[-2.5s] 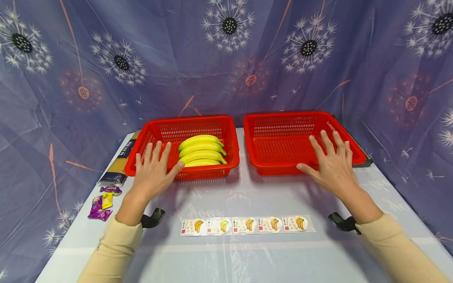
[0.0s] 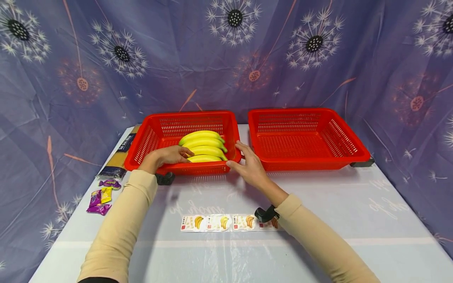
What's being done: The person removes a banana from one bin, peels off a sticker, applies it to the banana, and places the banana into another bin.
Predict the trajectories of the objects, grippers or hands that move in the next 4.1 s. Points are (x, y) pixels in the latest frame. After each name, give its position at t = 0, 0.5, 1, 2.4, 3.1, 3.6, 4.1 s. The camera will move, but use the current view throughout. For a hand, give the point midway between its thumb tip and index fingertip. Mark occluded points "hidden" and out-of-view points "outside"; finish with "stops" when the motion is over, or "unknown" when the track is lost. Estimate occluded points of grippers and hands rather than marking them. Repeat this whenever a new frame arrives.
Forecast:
yellow banana: (203, 158) (200, 156) (193, 141) (242, 190) stops
left hand: (192, 160) (190, 157) (177, 146) (229, 193) (264, 213) (280, 227) (280, 227)
right hand: (232, 154) (232, 154) (232, 154) (233, 155) (274, 188) (300, 222) (301, 226)

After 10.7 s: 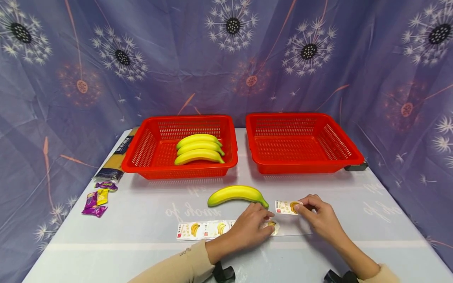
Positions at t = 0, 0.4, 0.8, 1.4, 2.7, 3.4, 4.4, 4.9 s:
white banana-print sticker: (288, 208) (259, 203) (241, 196) (238, 190) stops
left hand: (273, 224) (243, 201) (235, 196) (230, 192) (228, 192) (233, 193) (229, 194) (229, 194)
right hand: (297, 210) (266, 204) (249, 197) (247, 193) (246, 192) (239, 193) stops

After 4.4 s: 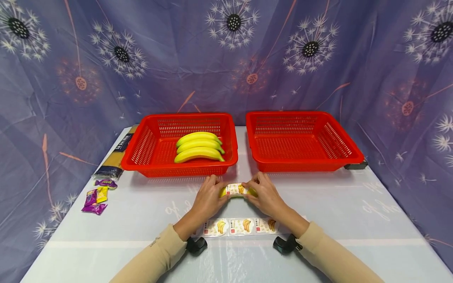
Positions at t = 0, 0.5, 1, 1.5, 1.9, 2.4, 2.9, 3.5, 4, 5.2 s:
yellow banana: (237, 190) (237, 190) (238, 191) (239, 192) (239, 192) (239, 192) (258, 176) (288, 142) (294, 147) (289, 159)
white banana-print sticker: (237, 189) (237, 189) (238, 190) (238, 190) (239, 190) (238, 191) (256, 175) (286, 140) (293, 145) (290, 158)
left hand: (230, 193) (229, 192) (221, 195) (221, 195) (221, 195) (221, 196) (238, 181) (269, 147) (278, 150) (275, 157)
right hand: (244, 194) (243, 192) (245, 193) (271, 189) (305, 170) (309, 163) (308, 163) (309, 164) (309, 163) (310, 167)

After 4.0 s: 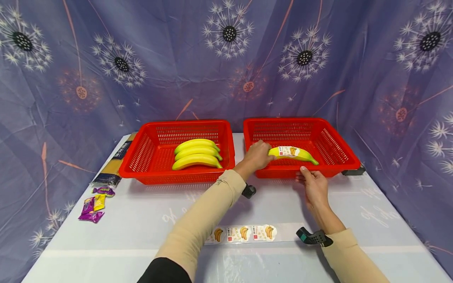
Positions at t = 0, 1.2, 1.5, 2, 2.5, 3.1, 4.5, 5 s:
yellow banana: (290, 153) (285, 164) stops
yellow banana: (197, 160) (197, 160) (197, 160) (197, 160) (197, 160) (197, 160) (197, 156) (190, 139)
white banana-print sticker: (289, 151) (286, 164) stops
left hand: (274, 156) (272, 163) (274, 157) (256, 150) (205, 148) (182, 157) (184, 152) (170, 141)
right hand: (305, 169) (306, 172) (306, 172) (292, 180) (247, 180) (228, 160) stops

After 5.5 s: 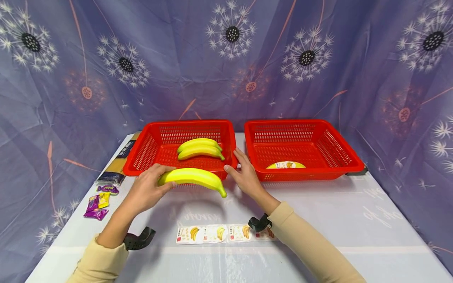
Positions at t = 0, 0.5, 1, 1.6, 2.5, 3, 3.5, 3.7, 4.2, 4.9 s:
yellow banana: (193, 176) (219, 194) (236, 195) stops
left hand: (174, 178) (199, 200) (218, 201) (222, 199) (248, 231) (248, 236) stops
right hand: (230, 159) (229, 159) (229, 159) (231, 160) (271, 225) (272, 235) (269, 235) (269, 236) (271, 232) (271, 235)

